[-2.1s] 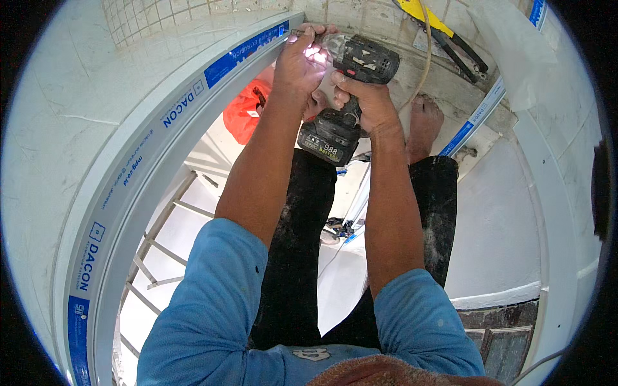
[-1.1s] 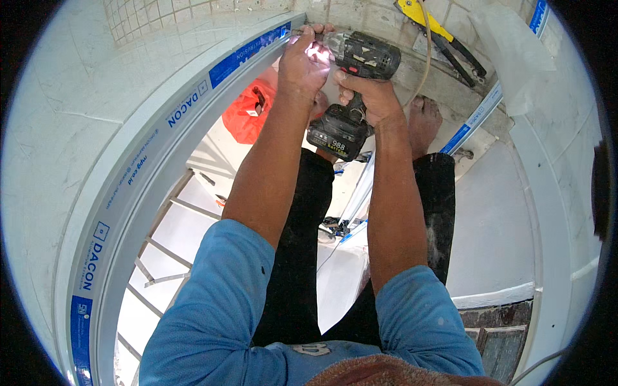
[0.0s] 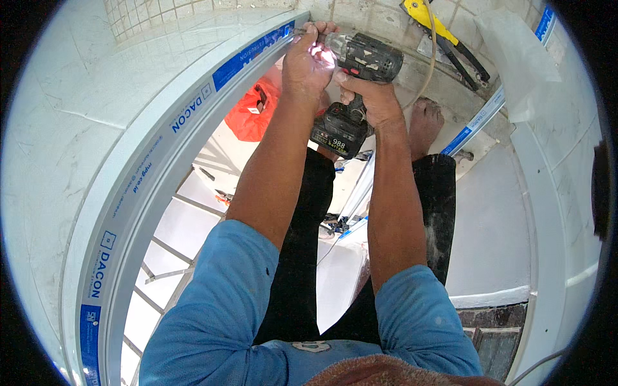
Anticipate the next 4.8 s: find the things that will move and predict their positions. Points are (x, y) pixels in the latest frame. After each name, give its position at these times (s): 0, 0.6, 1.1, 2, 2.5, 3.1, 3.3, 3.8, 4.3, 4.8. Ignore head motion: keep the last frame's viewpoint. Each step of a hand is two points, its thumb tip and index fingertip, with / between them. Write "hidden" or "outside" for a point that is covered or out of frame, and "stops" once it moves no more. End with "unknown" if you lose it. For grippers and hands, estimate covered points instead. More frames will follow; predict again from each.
black cordless impact driver: (366, 68) (364, 65) (361, 63) (375, 68) (403, 107) (329, 370) (304, 361) (302, 341) (312, 329) (334, 325)
small silver screw: hidden hidden hidden (298, 35) (299, 44) (111, 304) (112, 286) (108, 276) (113, 269) (124, 265)
left hand: (307, 27)/(314, 26) (305, 24)/(315, 24) (304, 25)/(309, 19) (304, 33)/(306, 15) (324, 57)/(316, 26) (118, 319)/(108, 294) (118, 288)/(117, 256) (115, 288)/(107, 256) (114, 297)/(99, 241) (127, 324)/(103, 236)
right hand: (337, 78)/(342, 73) (334, 78)/(340, 70) (335, 72)/(338, 66) (357, 75)/(357, 71) (384, 127)/(381, 99) (289, 365)/(271, 352) (259, 353)/(248, 344) (263, 342)/(234, 316) (268, 322)/(259, 315) (281, 329)/(274, 310)

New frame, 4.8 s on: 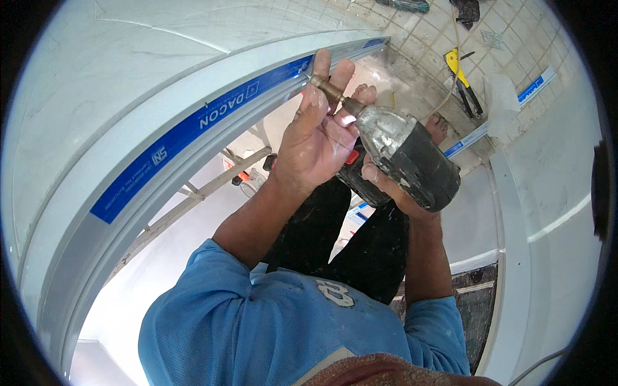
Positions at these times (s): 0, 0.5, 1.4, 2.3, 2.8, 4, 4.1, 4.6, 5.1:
black cordless impact driver: (408, 160) (403, 168) (409, 146) (404, 180) (406, 173) (424, 136) (421, 141) (419, 153) (421, 153)
small silver screw: (308, 76) (307, 80) (309, 79) (306, 90) (304, 86) stops
left hand: (310, 95)/(324, 53) (313, 98)/(323, 54) (305, 90)/(322, 52) (380, 150)/(402, 138) (378, 134)/(403, 126) (350, 83)/(384, 81) (344, 87)/(385, 91) (345, 84)/(386, 98) (338, 80)/(386, 95)
right hand: (364, 174)/(370, 152) (369, 166)/(373, 154) (374, 164)/(368, 150) (380, 173)/(392, 141) (381, 181)/(395, 149) (382, 161)/(382, 135) (381, 164)/(375, 136) (388, 168)/(389, 135) (399, 160)/(389, 134)

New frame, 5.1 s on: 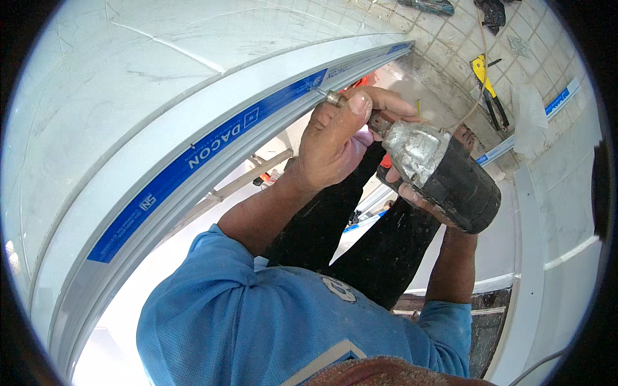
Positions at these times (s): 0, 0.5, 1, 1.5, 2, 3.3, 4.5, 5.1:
black cordless impact driver: (442, 176) (456, 177) (421, 202) (425, 189) (446, 179) (500, 67) (517, 106) (517, 106)
left hand: (353, 94)/(407, 109) (371, 155)/(416, 89) (353, 166)/(397, 122) (373, 157)/(350, 43) (375, 146)/(348, 42) (362, 92)/(348, 57) (355, 72)/(351, 50) (363, 54)/(364, 36)
right hand: (419, 180)/(410, 148) (429, 171)/(427, 120) (410, 191)/(414, 141) (403, 154)/(414, 92) (409, 160)/(422, 93) (502, 62)/(508, 43) (407, 56)/(405, 34) outside

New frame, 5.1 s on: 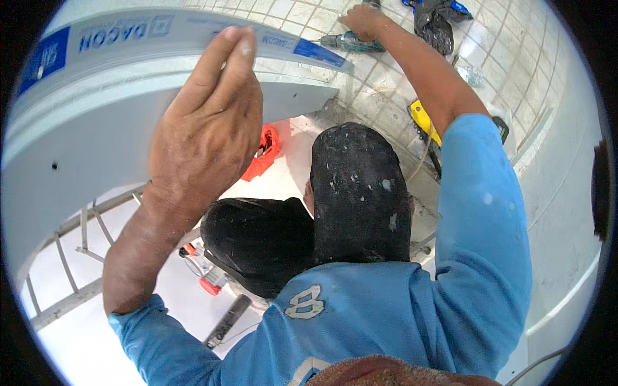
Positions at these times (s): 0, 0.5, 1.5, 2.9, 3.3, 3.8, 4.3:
teal cordless drill: (359, 41) (359, 41) (357, 43) (381, 159) (377, 153) (375, 153) (371, 152)
left hand: (237, 102)/(237, 72) (267, 94)/(258, 80) (280, 98)/(278, 84) (258, 109)/(275, 87) (262, 102)/(277, 84) (269, 99)/(276, 79) (266, 103)/(280, 83)
right hand: (356, 32)/(349, 24) (320, 91)/(310, 79) (362, 32)/(360, 30) (356, 169)/(348, 154) (353, 167)/(345, 152) (349, 171)/(345, 152) (345, 172)/(347, 155)

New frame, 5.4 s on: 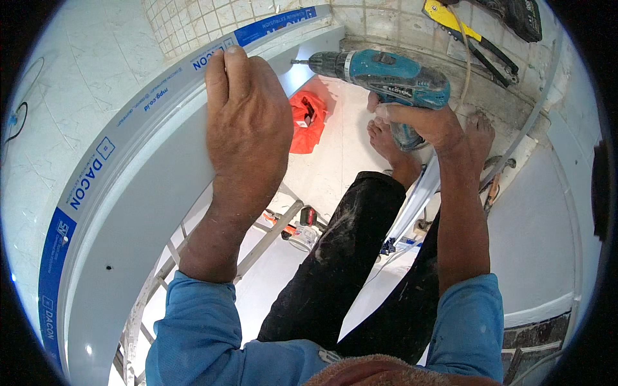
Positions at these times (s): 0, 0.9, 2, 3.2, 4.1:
teal cordless drill: (396, 77) (415, 75) (442, 97) (472, 128) (429, 302)
left hand: (259, 89)/(253, 66) (263, 94)/(254, 65) (263, 96)/(259, 63) (293, 89)/(281, 63) (274, 241)/(174, 225)
right hand: (383, 114)/(376, 94) (403, 109)/(390, 87) (423, 125)/(427, 103) (450, 161)/(451, 127) (384, 323)/(386, 291)

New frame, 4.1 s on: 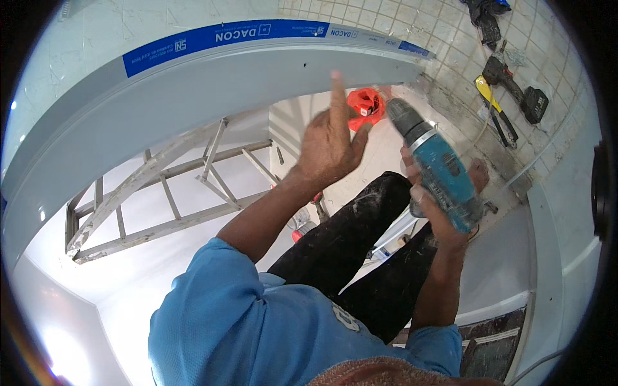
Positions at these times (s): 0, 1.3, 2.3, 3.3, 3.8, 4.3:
teal cordless drill: (442, 174) (446, 175) (436, 159) (463, 140) (502, 128) (450, 130)
left hand: (366, 130)/(344, 82) (369, 239)/(367, 206) (374, 239)/(366, 212) (375, 234)/(370, 215) (375, 236)/(367, 211) (379, 225)/(369, 200)
right hand: (414, 191)/(424, 158) (429, 176)/(439, 175) (417, 167)/(429, 163) (459, 156)/(481, 148) (502, 148)/(519, 133) (464, 140)/(463, 118)

